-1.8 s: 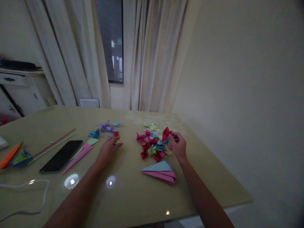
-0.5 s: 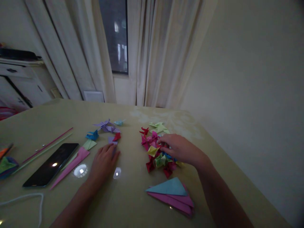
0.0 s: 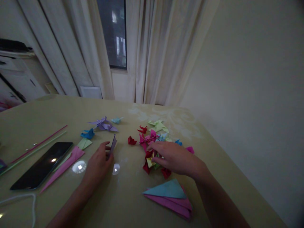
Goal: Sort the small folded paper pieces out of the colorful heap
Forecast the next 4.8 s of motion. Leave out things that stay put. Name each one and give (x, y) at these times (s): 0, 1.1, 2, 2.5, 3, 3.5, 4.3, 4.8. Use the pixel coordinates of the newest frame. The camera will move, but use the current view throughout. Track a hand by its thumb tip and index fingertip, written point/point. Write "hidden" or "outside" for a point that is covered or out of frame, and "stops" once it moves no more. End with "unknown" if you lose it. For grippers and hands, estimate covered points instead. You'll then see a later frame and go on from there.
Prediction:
long purple folded paper: (113, 146) (161, 169) (175, 192) (171, 191) (167, 189) stops
small red folded paper piece: (132, 141) (132, 141) (135, 145) (131, 147) (129, 155) (142, 167) hidden hidden
blue paper crane: (88, 134) (88, 134) (88, 134) (88, 134) (88, 134) (88, 134) (99, 131) (126, 144)
left hand: (112, 151)/(111, 142) (131, 153)/(135, 144) (131, 151)/(136, 140) (129, 151)/(134, 147) (128, 149)/(130, 147) (140, 158)/(140, 155) (106, 138)/(104, 130) (124, 148)/(122, 138)
right hand: (152, 159)/(150, 155) (174, 169)/(172, 171) (190, 193)/(186, 189) (184, 191)/(185, 187) (181, 185)/(183, 176) (149, 159)/(148, 159) (171, 148)/(167, 146) (162, 155)/(158, 152)

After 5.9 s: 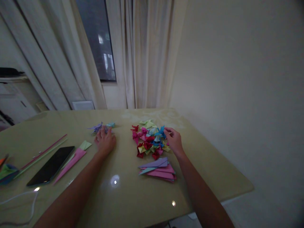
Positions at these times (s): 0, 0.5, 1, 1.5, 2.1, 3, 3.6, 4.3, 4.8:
yellow paper crane: (142, 149) (142, 149) (142, 149) (142, 149) (139, 150) (135, 152) (130, 150) (138, 130) (138, 130)
purple paper crane: (105, 130) (137, 139) (159, 130) hidden hidden hidden hidden hidden hidden
purple paper crane: hidden (97, 130) (96, 130) (108, 130) (145, 141) (157, 136) hidden hidden hidden
left hand: (113, 135)/(111, 129) (132, 144)/(136, 142) (108, 133)/(102, 125) (109, 129)/(109, 128) (144, 145)/(143, 137) (134, 143)/(136, 142) (136, 153)/(135, 151) (143, 142)/(146, 137) (147, 145)/(151, 139)
right hand: (164, 130)/(163, 129) (148, 142)/(147, 137) (161, 131)/(161, 128) (155, 135)/(153, 135) (146, 142)/(145, 140) (159, 134)/(159, 132) (157, 138)/(155, 138) (166, 138)/(162, 135) (165, 139)/(161, 130)

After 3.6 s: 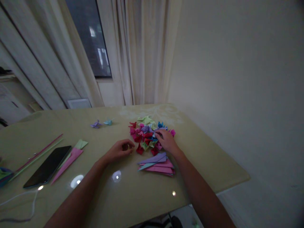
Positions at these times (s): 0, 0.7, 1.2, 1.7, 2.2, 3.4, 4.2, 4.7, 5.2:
yellow paper crane: (128, 147) (136, 127) stops
purple paper crane: (96, 125) (96, 125) (96, 125) (96, 125) (97, 124) (122, 117) (150, 129) hidden hidden
light blue paper crane: (108, 123) (108, 123) (108, 123) (108, 123) (108, 123) hidden (112, 121) (138, 127) (157, 127)
left hand: (134, 149)/(134, 148) (141, 138)/(144, 133) (145, 141)/(149, 135) (144, 139)/(149, 137) (100, 130)/(99, 126) (121, 119)/(117, 116) (113, 128)/(112, 124) (132, 128)/(133, 129) (128, 131)/(129, 127)
right hand: (155, 134)/(153, 134) (165, 134)/(160, 131) (164, 134)/(159, 126) (159, 140)/(152, 136) (159, 138)/(152, 135) (156, 133)/(152, 130) (155, 132)/(154, 129) (151, 135)/(151, 128) (159, 129)/(160, 124)

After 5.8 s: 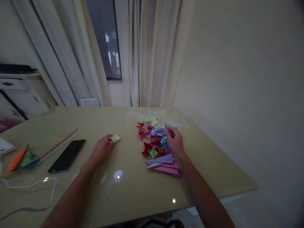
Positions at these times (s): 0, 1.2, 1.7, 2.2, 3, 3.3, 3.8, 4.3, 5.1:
long pink and green folded papers: (111, 142) (127, 144) (126, 138) (134, 139) (170, 165) (171, 164) (173, 168) (174, 173) hidden
stack of long pink and blue folded papers: (166, 168) (166, 168) (166, 168) (166, 168) (166, 168) (174, 170) (174, 174) (173, 172) (126, 133)
left hand: (112, 142)/(112, 137) (125, 143)/(125, 137) (124, 141)/(124, 142) (133, 143)/(131, 146) (165, 173)/(162, 162) (164, 170)/(163, 158) (170, 181)/(164, 165) (161, 172)/(163, 168) (132, 137)/(128, 133)
right hand: (166, 131)/(165, 128) (165, 132)/(163, 130) (166, 132)/(164, 130) (168, 130)/(166, 129) (168, 131)/(165, 129) (167, 131)/(165, 130) (167, 132)/(165, 130) (167, 132)/(165, 130) (163, 134)/(161, 132)

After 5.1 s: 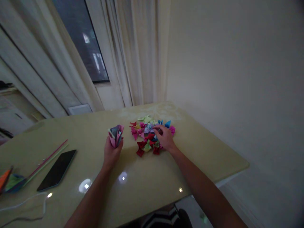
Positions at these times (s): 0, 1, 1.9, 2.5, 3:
stack of long pink and blue folded papers: (115, 136) (143, 144) (141, 145) (139, 128) (136, 114)
left hand: (123, 139)/(118, 136) (136, 145)/(142, 140) (142, 153)/(142, 148) (143, 154)/(143, 150) (146, 115)/(143, 117)
right hand: (154, 130)/(152, 129) (140, 143)/(142, 143) (136, 157)/(135, 137) (132, 168)/(128, 145) (174, 120)/(172, 122)

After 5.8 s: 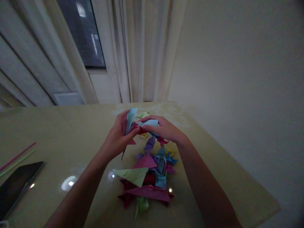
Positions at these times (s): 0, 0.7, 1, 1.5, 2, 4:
heap of colorful origami pieces: (148, 161) (144, 153) (141, 150) (139, 149) (134, 152) (140, 173)
left hand: (139, 130)/(130, 111) (148, 178)/(140, 149) (138, 149)/(139, 130) (115, 158)/(109, 146) (122, 156)/(107, 141) (123, 130)/(116, 108)

